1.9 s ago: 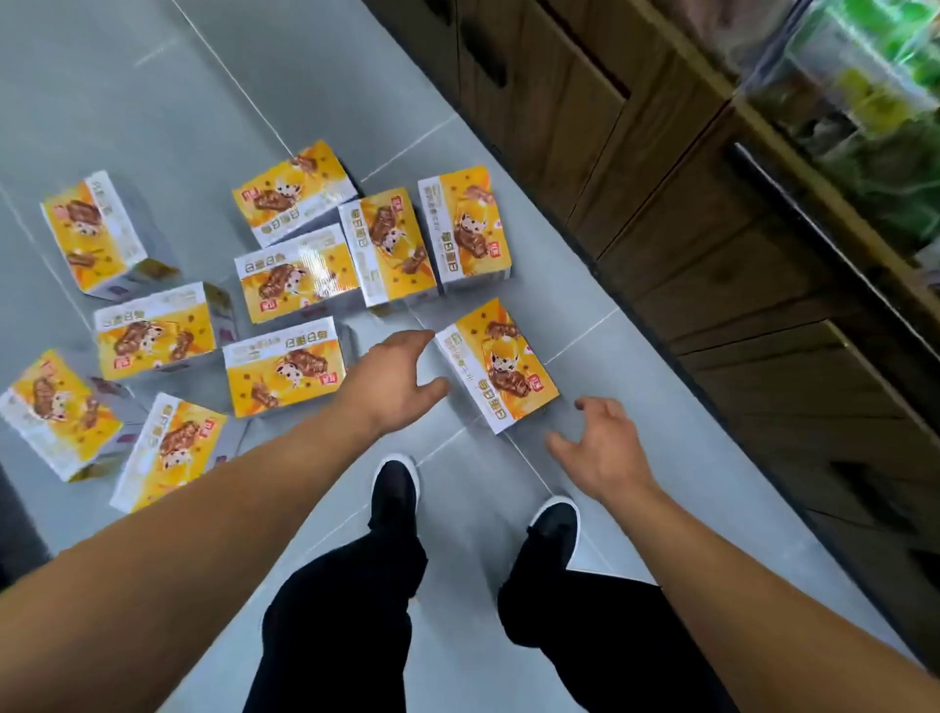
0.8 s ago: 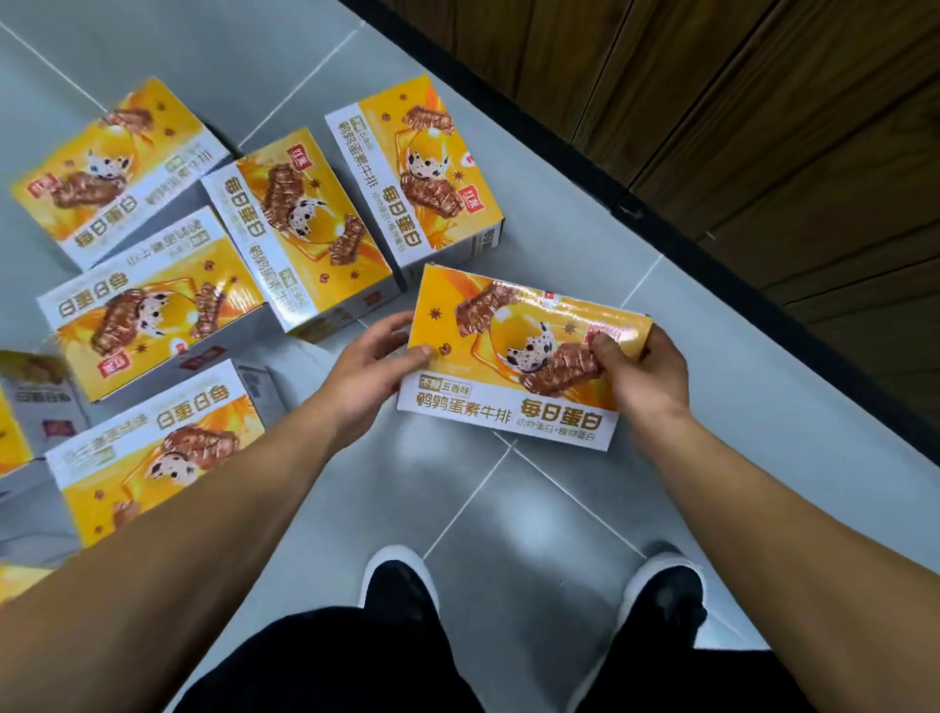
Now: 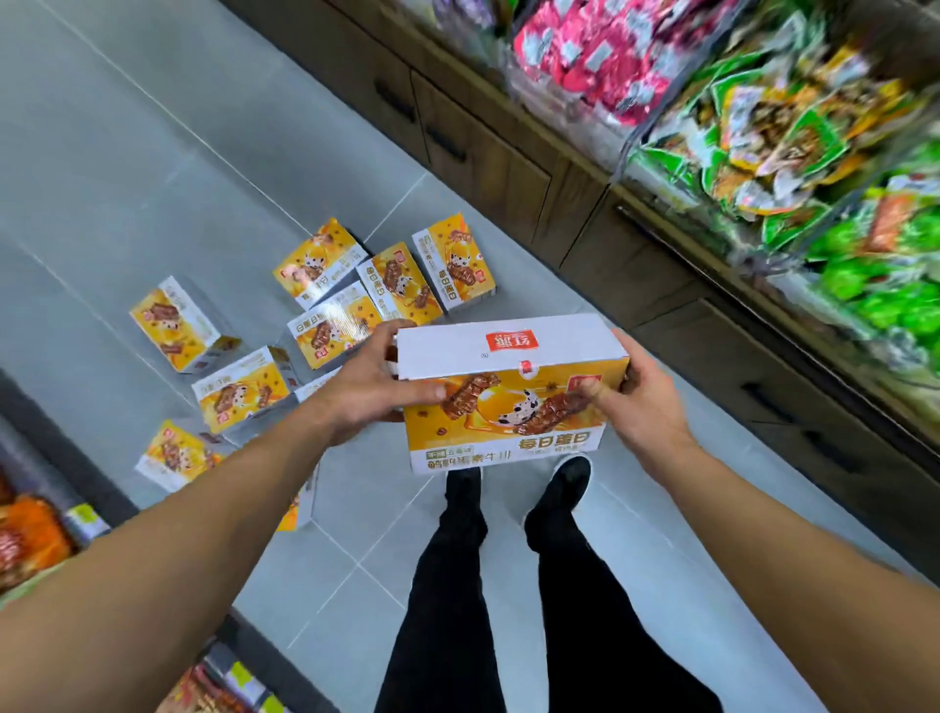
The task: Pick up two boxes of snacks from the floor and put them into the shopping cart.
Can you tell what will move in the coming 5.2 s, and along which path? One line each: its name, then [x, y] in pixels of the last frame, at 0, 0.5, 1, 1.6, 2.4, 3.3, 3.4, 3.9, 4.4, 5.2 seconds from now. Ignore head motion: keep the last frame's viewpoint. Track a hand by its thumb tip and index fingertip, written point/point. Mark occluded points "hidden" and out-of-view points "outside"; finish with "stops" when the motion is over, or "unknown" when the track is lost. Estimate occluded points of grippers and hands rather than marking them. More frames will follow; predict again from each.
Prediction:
yellow and white snack box: [510, 394] [558, 450] outside outside outside outside outside outside outside hidden
left hand: [440, 389]/[418, 330] [473, 439]/[494, 331] outside/[919, 666] outside outside outside outside outside outside outside
right hand: [579, 382]/[596, 339] [653, 519]/[704, 407] outside outside outside outside outside outside outside outside

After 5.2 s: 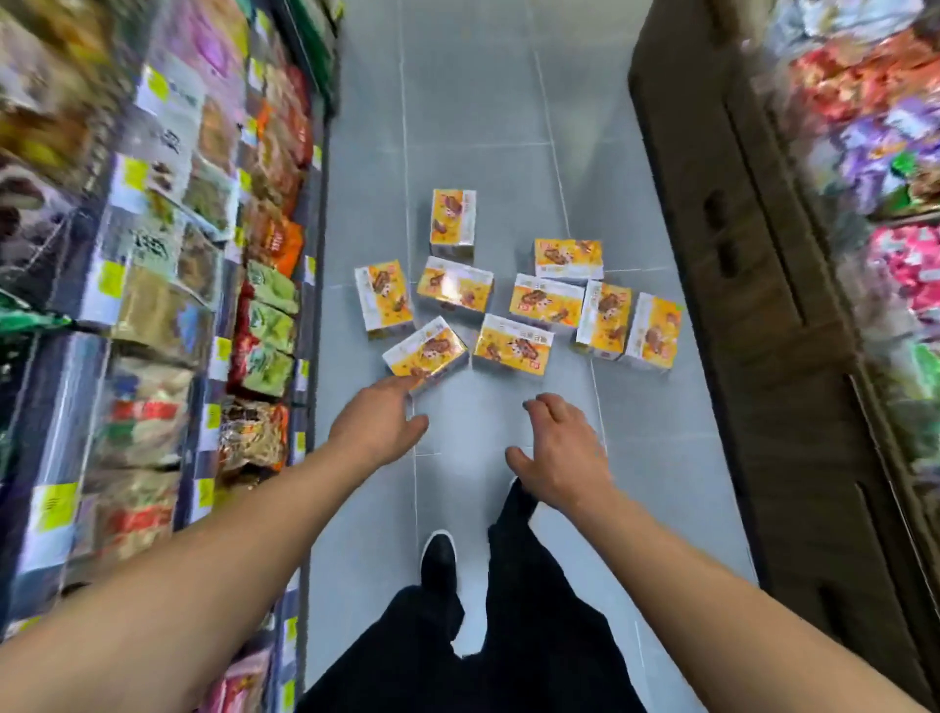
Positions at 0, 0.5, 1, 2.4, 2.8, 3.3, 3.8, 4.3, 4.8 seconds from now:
yellow and white snack box: [426, 353] [426, 353] [426, 353] [414, 255] [424, 168] [490, 175] [569, 423] outside outside
left hand: [425, 415]/[414, 376] [383, 333]/[360, 322] [379, 358]/[366, 355] [371, 266]/[347, 238] [380, 184]/[355, 196] [445, 223]/[429, 246] [581, 366]/[622, 316] outside outside
right hand: [510, 442]/[529, 396] [480, 310]/[483, 286] [440, 336]/[446, 322] [448, 221]/[453, 219] [487, 150]/[519, 171] [487, 217]/[499, 219] [583, 493]/[621, 460] outside outside

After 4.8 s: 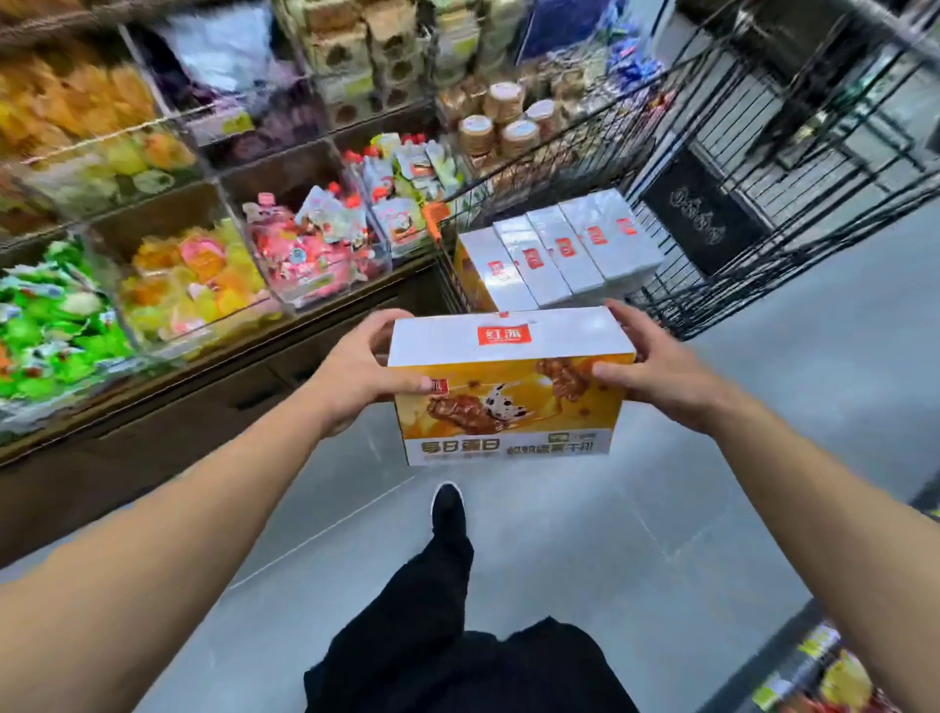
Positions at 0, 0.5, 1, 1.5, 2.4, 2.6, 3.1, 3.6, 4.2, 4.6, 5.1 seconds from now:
yellow and white snack box: [507, 385] [608, 209] [653, 259] [663, 283] [636, 292] [622, 309] stops
left hand: [431, 395]/[417, 331] [564, 235]/[536, 171] [631, 270]/[599, 232] [651, 286]/[616, 255] [621, 298]/[599, 268] [593, 272]/[558, 254] [370, 550]/[298, 564] outside outside outside outside
right hand: [582, 379]/[591, 316] [682, 222]/[680, 150] [714, 256]/[687, 222] [710, 275]/[681, 247] [660, 279]/[637, 254] [616, 264]/[591, 242] [418, 506]/[379, 475] outside outside outside outside

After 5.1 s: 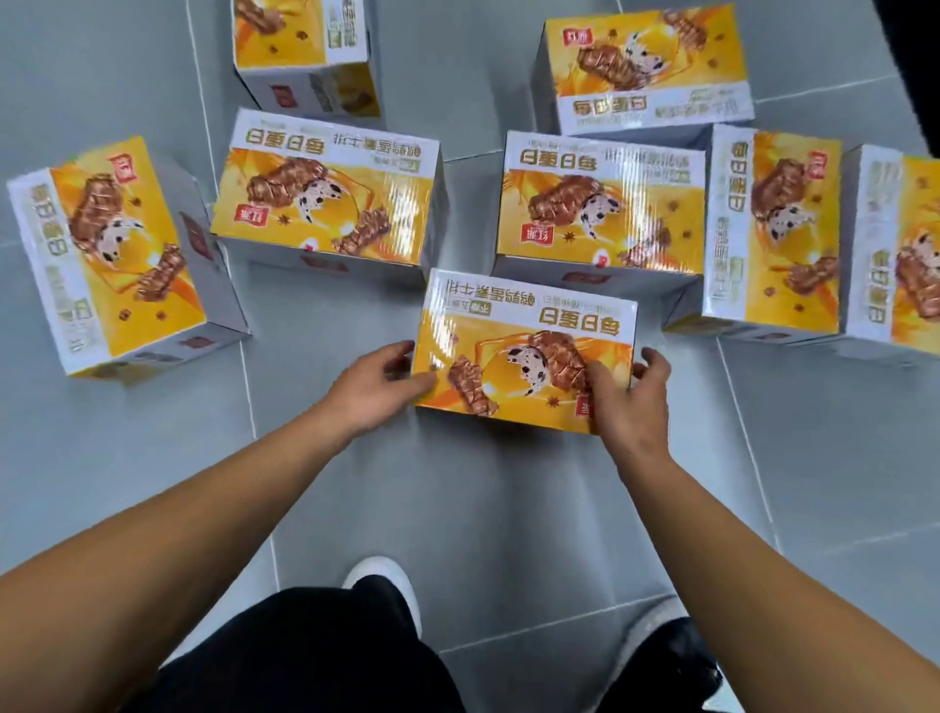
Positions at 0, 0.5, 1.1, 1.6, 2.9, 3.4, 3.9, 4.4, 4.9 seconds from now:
yellow and white snack box: [526, 353] [578, 315] hidden hidden hidden hidden hidden hidden hidden
left hand: [440, 380]/[429, 357] [413, 317]/[382, 203] unknown
right hand: [587, 358]/[613, 354] [778, 375]/[747, 400] unknown

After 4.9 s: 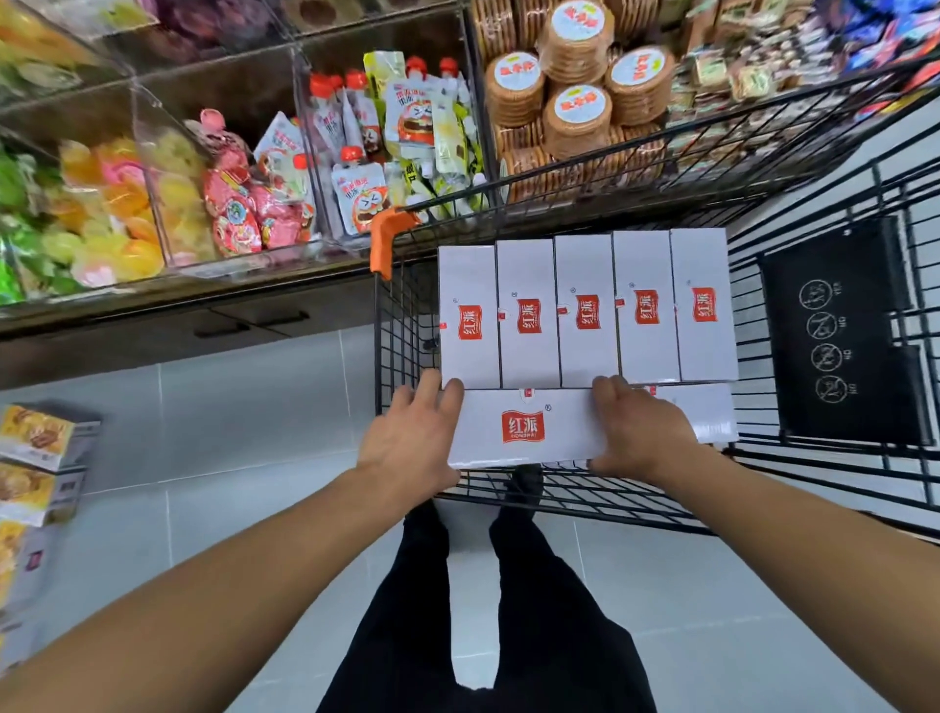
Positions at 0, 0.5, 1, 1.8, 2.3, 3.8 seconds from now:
left hand: [455, 472]/[451, 390] [453, 459]/[449, 390] [456, 456]/[456, 391] outside outside outside
right hand: [587, 464]/[598, 396] [576, 455]/[585, 392] [569, 455]/[571, 384] outside outside outside

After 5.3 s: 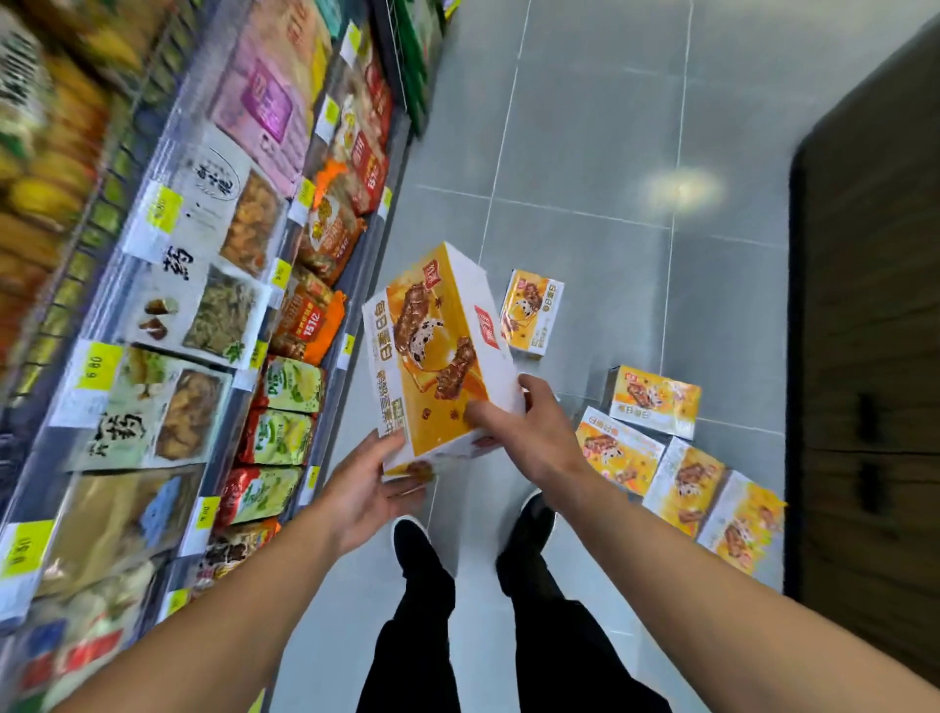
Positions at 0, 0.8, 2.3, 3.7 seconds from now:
yellow and white snack box: [438, 357] outside hidden outside
left hand: [406, 434]/[418, 429] outside/[642, 534] unknown
right hand: [474, 404]/[502, 382] outside unknown

